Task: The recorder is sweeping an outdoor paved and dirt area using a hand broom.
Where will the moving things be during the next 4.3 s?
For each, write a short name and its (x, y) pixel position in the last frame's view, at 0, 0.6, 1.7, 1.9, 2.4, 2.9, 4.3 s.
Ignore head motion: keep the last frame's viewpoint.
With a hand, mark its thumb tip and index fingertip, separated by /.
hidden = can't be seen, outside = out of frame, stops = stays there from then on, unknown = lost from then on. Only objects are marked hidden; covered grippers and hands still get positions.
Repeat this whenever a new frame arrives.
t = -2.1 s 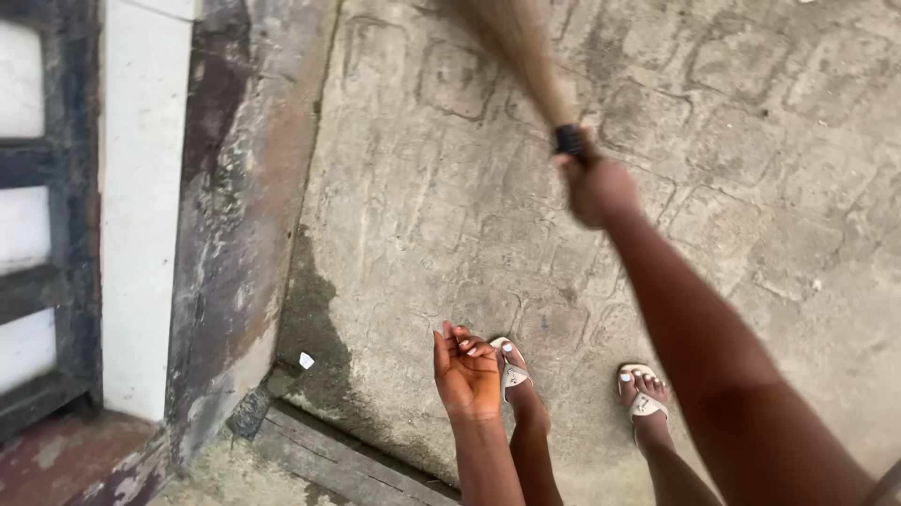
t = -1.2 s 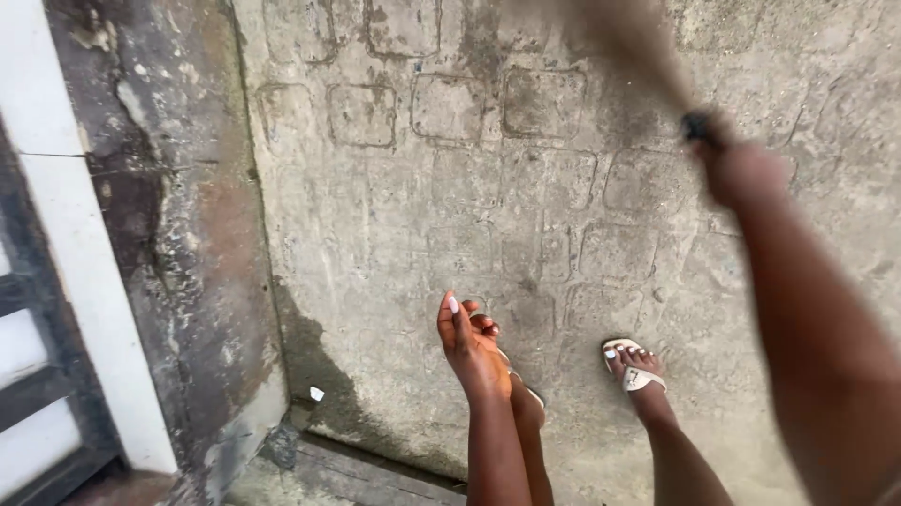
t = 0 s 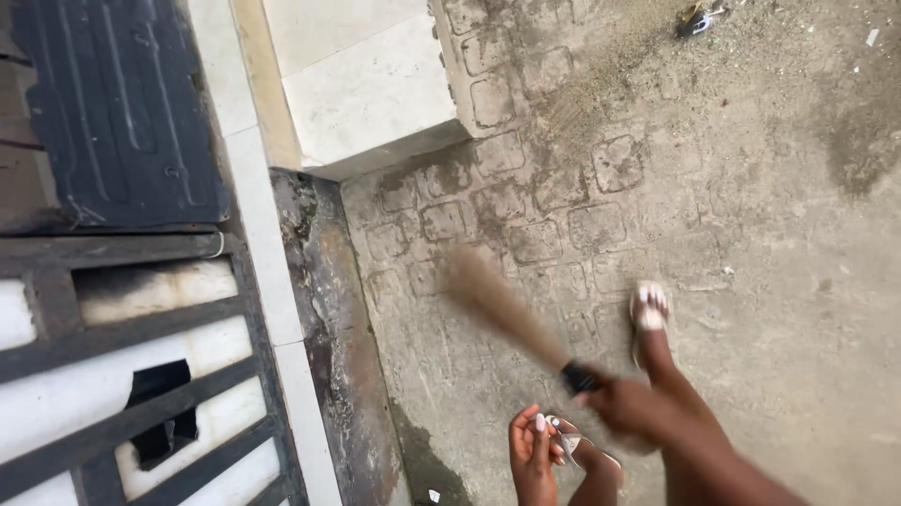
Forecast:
straw hand broom: (528, 330) (704, 57) outside outside (661, 47) outside (655, 56)
left hand: (540, 425)/(536, 410) (612, 271)/(610, 271) (470, 67)/(475, 74) (459, 54)/(465, 63) (464, 31)/(472, 45) (444, 50)/(446, 58) (493, 10)/(494, 23)
right hand: (579, 399)/(580, 375) (723, 121)/(751, 102) (578, 40)/(598, 24) outside (597, 105)/(614, 136) outside (568, 92)/(575, 92)

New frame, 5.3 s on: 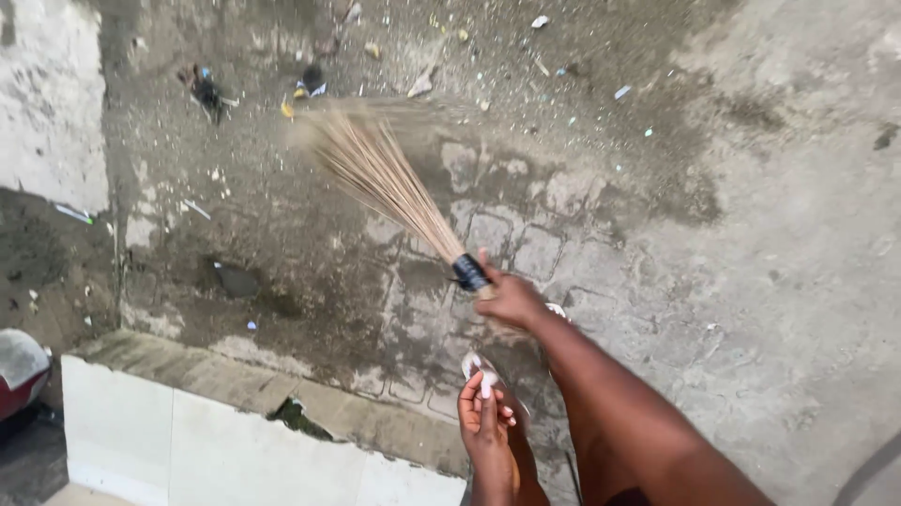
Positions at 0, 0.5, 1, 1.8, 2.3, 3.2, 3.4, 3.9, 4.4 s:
straw hand broom: (411, 208) (627, 259) (611, 144) (673, 91) (536, 142) (477, 47) (623, 56) outside (600, 133)
dark clump of mixed litter: (310, 84) (124, 50) stops
left hand: (484, 389)/(481, 374) (434, 304)/(434, 292) (389, 249)/(391, 237) (507, 176)/(506, 168) (577, 144)/(569, 137) (553, 100)/(545, 100) (498, 90)/(491, 87) (440, 86)/(438, 86) (370, 66)/(371, 67)
right hand: (485, 315)/(492, 269) (569, 324)/(576, 328) (575, 264)/(597, 258) (648, 221)/(679, 211) (560, 253)/(568, 238) (522, 172)/(522, 152) (614, 183)/(628, 174) (489, 69)/(499, 39) (515, 201)/(529, 207)

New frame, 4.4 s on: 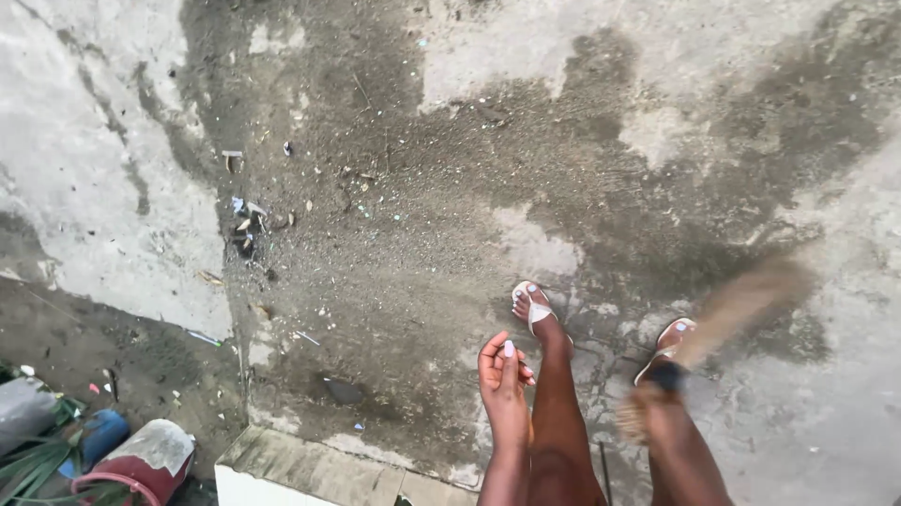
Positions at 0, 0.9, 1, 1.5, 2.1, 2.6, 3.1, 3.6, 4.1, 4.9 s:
straw hand broom: (711, 326) (441, 262) (401, 226) (483, 220) (856, 146) outside (572, 20) outside outside outside
left hand: (510, 353)/(505, 337) (474, 353)/(469, 338) (467, 353)/(463, 337) (469, 326)/(465, 311) (604, 209)/(592, 198) (651, 97)/(635, 92) (544, 84)/(538, 84) (489, 21)/(489, 21) outside (446, 32)/(450, 34)
right hand: (626, 392)/(637, 389) (502, 344)/(497, 292) (511, 324)/(512, 276) (529, 315)/(531, 278) (758, 207)/(757, 215) (828, 137)/(879, 115) (626, 142)/(635, 114) outside outside outside

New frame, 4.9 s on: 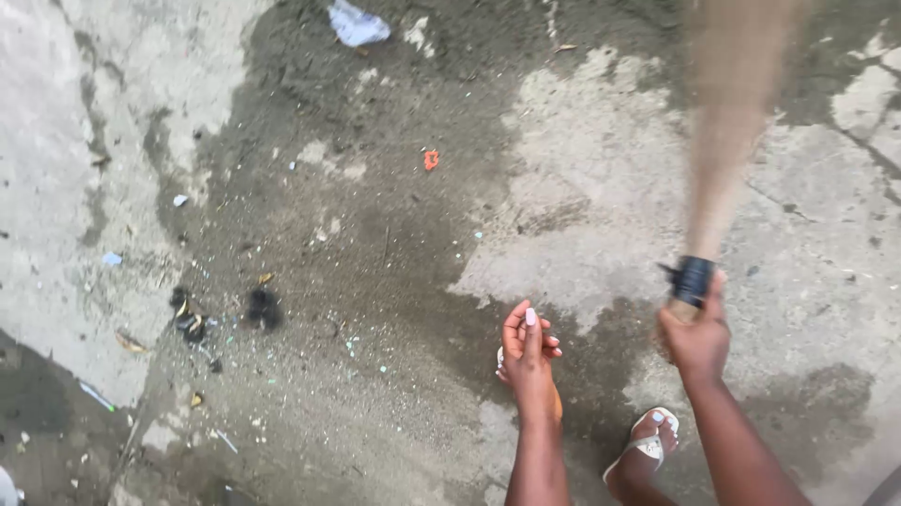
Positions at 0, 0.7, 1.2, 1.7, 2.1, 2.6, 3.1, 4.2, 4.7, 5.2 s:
straw hand broom: (718, 169) (547, 224) (255, 312) (418, 239) outside outside (324, 30) (520, 168) (233, 117) (325, 159)
small orange scrap: (431, 159) (431, 159) (85, 224) hidden hidden hidden hidden hidden hidden hidden
pale blue plastic wrapper: (358, 24) (358, 24) (358, 24) (358, 24) (358, 24) (358, 24) (256, 62) hidden (123, 194) hidden
left hand: (529, 318)/(528, 306) (453, 411)/(441, 395) (352, 482)/(348, 460) (323, 460)/(327, 436) (362, 293)/(359, 281) (372, 77)/(379, 84) (391, 168)/(393, 163) (389, 361)/(394, 347) (349, 223)/(362, 218) (390, 289)/(398, 284)
right hand: (656, 307)/(707, 273) (598, 408)/(624, 336) (391, 404)/(380, 326) (450, 338)/(459, 317) outside outside (447, 123)/(438, 56) (612, 17)/(558, 21) (344, 88)/(340, 59) (338, 73)/(344, 29)

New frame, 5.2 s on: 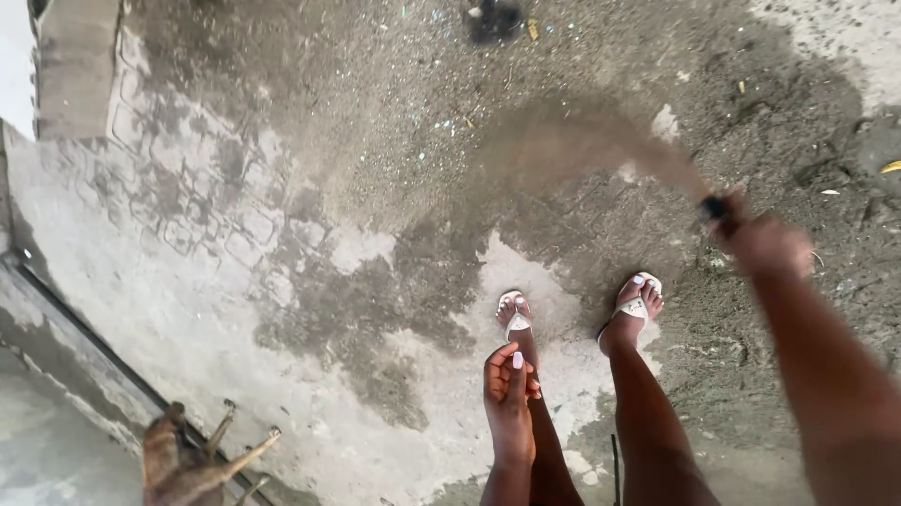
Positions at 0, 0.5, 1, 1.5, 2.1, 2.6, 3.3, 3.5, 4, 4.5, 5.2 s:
straw hand broom: (641, 157) (475, 311) (569, 110) (537, 94) (416, 277) (458, 55) (556, 24) (406, 183) (665, 8) (560, 182) (308, 300)
left hand: (519, 359)/(520, 346) (515, 338)/(517, 324) (473, 290)/(472, 282) (422, 248)/(425, 241) (399, 229)/(394, 227) (378, 237)/(376, 233) (376, 238)/(374, 235) (390, 228)/(386, 224) (450, 230)/(443, 224) (425, 308)/(417, 297) (279, 241)/(281, 233)
right hand: (713, 221)/(755, 221) (564, 337)/(564, 319) (575, 227)/(596, 223) (607, 153)/(629, 120) (484, 257)/(487, 255) (473, 152)/(490, 136) (528, 5)/(546, 8) (494, 226)/(501, 217) (659, 98)/(684, 101) (636, 205)/(674, 207) (394, 149)/(413, 144)

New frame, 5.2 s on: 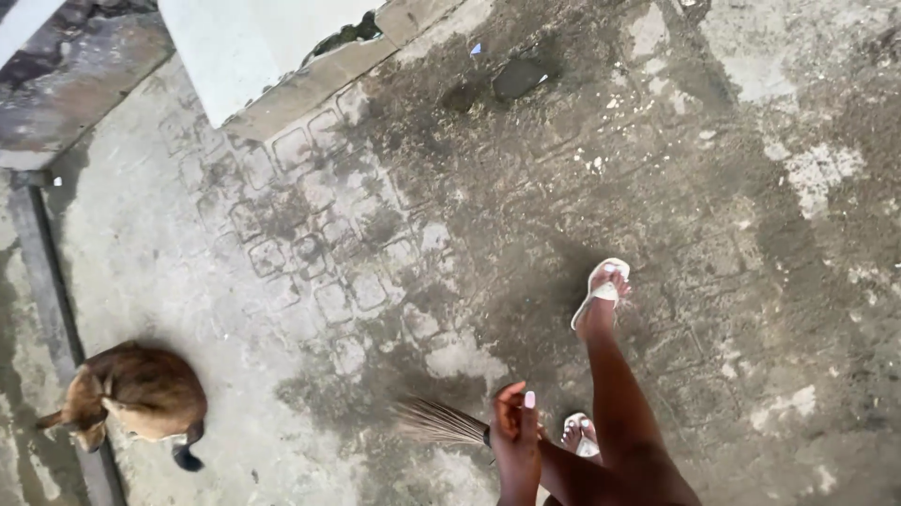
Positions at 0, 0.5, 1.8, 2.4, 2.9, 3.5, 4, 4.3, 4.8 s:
straw hand broom: (453, 424) (765, 114) outside (479, 13) (293, 18) outside (235, 120) (465, 40) outside
left hand: (530, 401)/(524, 388) (551, 290)/(546, 287) (339, 77)/(340, 79) (269, 105)/(269, 108) (298, 97)/(297, 103) (331, 109)/(330, 117) (299, 73)/(296, 80) (287, 98)/(284, 103) (315, 54)/(313, 56)
right hand: (611, 335)/(622, 335) (700, 182)/(723, 179) (423, 101)/(424, 106) (509, 89)/(531, 77) (339, 92)/(349, 88) outside (312, 149)/(320, 136) (524, 97)/(536, 92) (442, 24)/(444, 28)

